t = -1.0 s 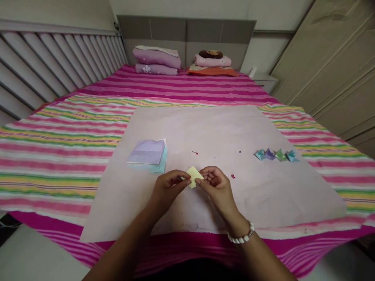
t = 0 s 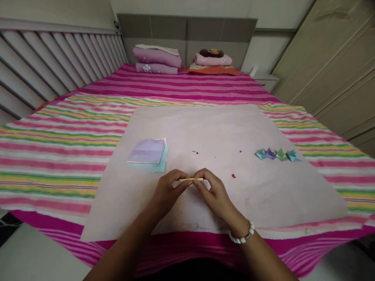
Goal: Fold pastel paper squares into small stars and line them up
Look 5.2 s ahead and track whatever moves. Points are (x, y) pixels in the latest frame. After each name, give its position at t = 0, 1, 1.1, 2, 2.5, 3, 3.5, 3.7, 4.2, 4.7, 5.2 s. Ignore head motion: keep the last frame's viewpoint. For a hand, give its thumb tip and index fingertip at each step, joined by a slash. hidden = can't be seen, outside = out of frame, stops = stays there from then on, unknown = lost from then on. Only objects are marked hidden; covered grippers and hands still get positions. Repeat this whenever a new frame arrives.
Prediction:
left hand: (191, 180)/(191, 182) (193, 184)/(186, 183) (193, 184)/(186, 181) (189, 174)/(191, 173) (189, 178)/(190, 174) (188, 180)/(190, 174) (188, 178)/(188, 179) (190, 179)/(190, 179) (188, 184)/(196, 182) (191, 184)/(189, 176) (197, 190)/(195, 183)
right hand: (195, 179)/(193, 182) (193, 181)/(196, 183) (194, 180)/(198, 185) (196, 185)/(191, 184) (197, 185)/(191, 185) (197, 186)/(191, 187) (184, 192)/(186, 188) (186, 188)/(189, 187) (194, 179)/(195, 175) (195, 179)/(193, 176) (193, 178)/(195, 183)

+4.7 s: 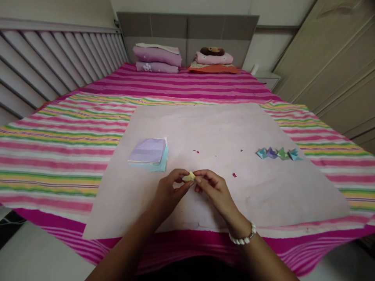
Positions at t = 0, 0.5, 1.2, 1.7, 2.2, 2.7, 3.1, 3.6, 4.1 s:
left hand: (192, 183)/(190, 175) (198, 189)/(196, 182) (197, 184)/(196, 195) (192, 181)/(189, 178) (192, 184)/(187, 180) (194, 183)/(191, 182) (191, 182)/(192, 182) (193, 183)/(189, 182) (194, 181)/(188, 176)

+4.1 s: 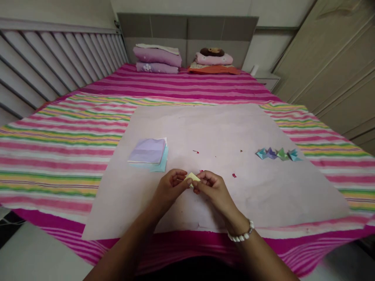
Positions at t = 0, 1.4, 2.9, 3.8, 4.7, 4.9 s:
yellow origami paper: (193, 179) (192, 179) (193, 184) (194, 178) (191, 172) (191, 170)
left hand: (194, 182)/(188, 177) (191, 183)/(192, 179) (191, 182)/(187, 188) (191, 178)/(194, 177) (190, 170)/(191, 172) (187, 169)/(188, 170)
right hand: (192, 181)/(195, 182) (193, 183)/(199, 181) (195, 181)/(196, 184) (194, 172)/(195, 178) (194, 169)/(191, 170) (195, 169)/(193, 170)

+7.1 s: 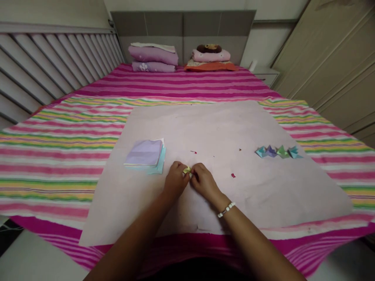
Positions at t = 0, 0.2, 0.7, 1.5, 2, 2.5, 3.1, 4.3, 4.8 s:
yellow origami paper: (187, 171) (187, 171) (191, 168) (292, 134) (284, 140) stops
light blue paper square: (158, 165) (158, 165) (158, 165) (158, 165) (158, 165) (158, 165) (158, 165) (164, 166) (176, 178)
left hand: (186, 172)/(189, 169) (185, 173)/(189, 170) (186, 170)/(190, 169) (182, 171)/(182, 167) (182, 173)/(181, 169) (182, 173)/(182, 171) (163, 168)/(165, 165) (150, 166)/(150, 159) (166, 170)/(177, 172)
right hand: (195, 176)/(191, 175) (197, 176)/(190, 174) (197, 172)/(190, 172) (298, 138)/(294, 138) (292, 143)/(288, 142) (289, 142)/(286, 142) (260, 137)/(259, 136) (175, 174)/(171, 175) (189, 189)/(188, 188)

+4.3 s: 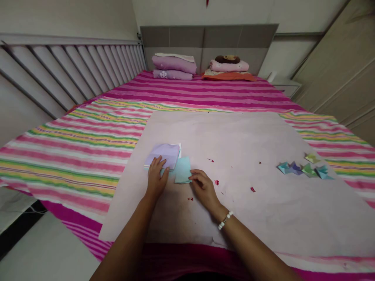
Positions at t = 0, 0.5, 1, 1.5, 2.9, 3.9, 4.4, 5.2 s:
light blue paper square: (183, 170) (196, 184) (196, 190) (201, 191) (203, 196) (209, 194) (210, 202) (208, 205)
left hand: (168, 168)/(168, 161) (185, 174)/(194, 178) (195, 184)/(197, 183) (203, 196)/(201, 189) (192, 192)/(193, 189) (196, 194)/(198, 182) (189, 193)/(194, 191) (207, 196)/(205, 200)
right hand: (193, 180)/(189, 180) (209, 197)/(208, 196) (209, 203)/(207, 204) (208, 195)/(207, 181) (212, 189)/(206, 189) (219, 189)/(214, 188) (227, 192)/(221, 192) (216, 192)/(213, 175)

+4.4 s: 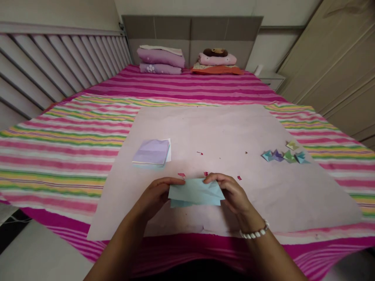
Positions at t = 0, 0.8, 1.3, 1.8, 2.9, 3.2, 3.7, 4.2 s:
light blue paper square: (196, 192) (194, 195) (194, 196) (193, 191) (191, 181) (190, 182) (194, 176) (196, 176)
left hand: (177, 186)/(182, 183) (193, 187)/(192, 191) (192, 189)/(191, 186) (189, 187)/(190, 179) (187, 176)/(184, 180) (187, 179)/(188, 174) (187, 180)/(187, 180) (192, 184)/(191, 182)
right hand: (213, 182)/(207, 182) (202, 183)/(200, 167) (205, 179)/(203, 174) (203, 187)/(202, 177) (200, 193)/(193, 189) (200, 193)/(193, 191) (198, 184)/(201, 189) (202, 177)/(209, 184)

